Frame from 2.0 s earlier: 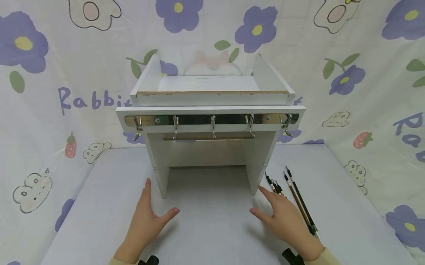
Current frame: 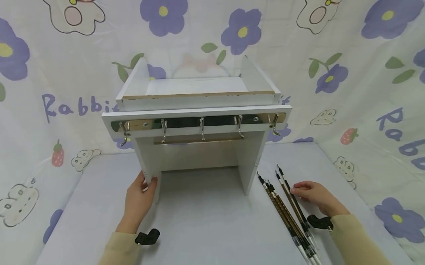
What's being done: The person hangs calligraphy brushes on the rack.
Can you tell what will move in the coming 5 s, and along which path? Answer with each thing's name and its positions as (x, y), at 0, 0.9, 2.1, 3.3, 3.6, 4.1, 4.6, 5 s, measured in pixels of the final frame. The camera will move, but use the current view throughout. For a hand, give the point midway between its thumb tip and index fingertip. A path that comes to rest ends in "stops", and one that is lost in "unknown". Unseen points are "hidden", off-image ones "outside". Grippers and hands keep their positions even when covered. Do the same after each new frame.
black-handled calligraphy brush: (296, 202) (294, 199) (304, 187) (290, 189) stops
right hand: (288, 184) (288, 186) (293, 171) (285, 176) (282, 174) stops

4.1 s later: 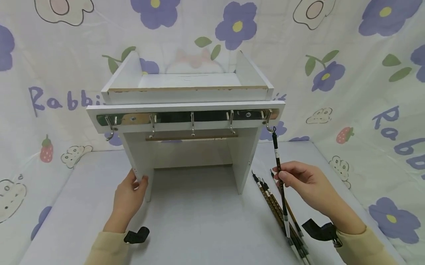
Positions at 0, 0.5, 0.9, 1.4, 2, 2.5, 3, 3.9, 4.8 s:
black-handled calligraphy brush: (281, 185) (280, 187) (282, 185) (285, 186) (286, 185) (285, 185) (272, 178) (256, 169) (257, 166)
right hand: (276, 170) (276, 174) (277, 171) (278, 171) (279, 170) (278, 171) (269, 169) (255, 167) (264, 166)

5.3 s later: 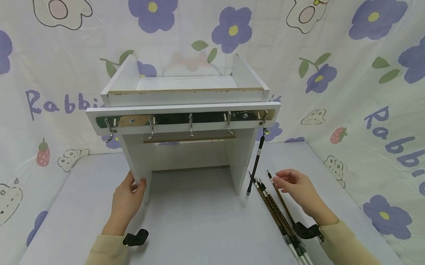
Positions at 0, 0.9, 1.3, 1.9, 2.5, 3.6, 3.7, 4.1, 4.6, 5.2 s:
brown-handled calligraphy brush: (285, 206) (285, 206) (285, 206) (285, 205) (285, 204) (297, 179) (298, 177) (296, 174) (288, 177) (260, 182)
right hand: (272, 173) (277, 184) (278, 187) (277, 190) (278, 190) (289, 165) (290, 163) (290, 162) (283, 166) (257, 175)

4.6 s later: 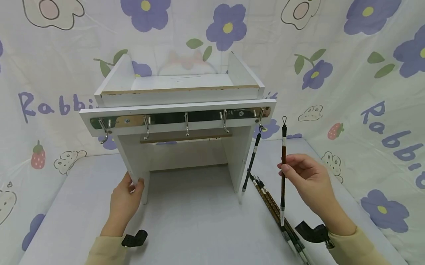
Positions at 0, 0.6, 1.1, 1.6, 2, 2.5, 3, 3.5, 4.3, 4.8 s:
brown-handled calligraphy brush: (284, 174) (256, 179) (242, 176) (242, 174) (243, 175) (233, 176) (226, 171) (222, 167) stops
right hand: (280, 163) (254, 173) (243, 171) (242, 169) (243, 170) (234, 178) (227, 179) (222, 180) (225, 177) (232, 180)

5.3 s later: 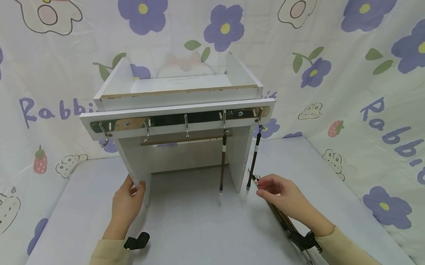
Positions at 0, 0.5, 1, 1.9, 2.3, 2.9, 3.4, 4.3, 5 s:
reddish-brown calligraphy brush: (282, 213) (282, 213) (282, 213) (281, 208) (281, 208) (281, 207) (283, 204) (292, 181) (285, 177)
right hand: (257, 184) (270, 185) (272, 186) (271, 191) (270, 191) (271, 190) (271, 189) (283, 164) (283, 158)

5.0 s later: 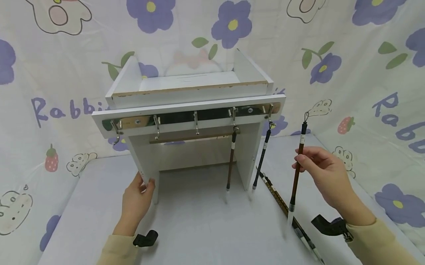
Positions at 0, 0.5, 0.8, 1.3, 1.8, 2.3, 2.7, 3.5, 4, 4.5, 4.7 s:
reddish-brown calligraphy brush: (296, 174) (290, 169) (281, 170) (265, 172) (248, 172) (235, 174) (223, 175) (219, 174) stops
right hand: (292, 155) (285, 157) (278, 159) (262, 162) (247, 163) (234, 166) (223, 169) (218, 166) stops

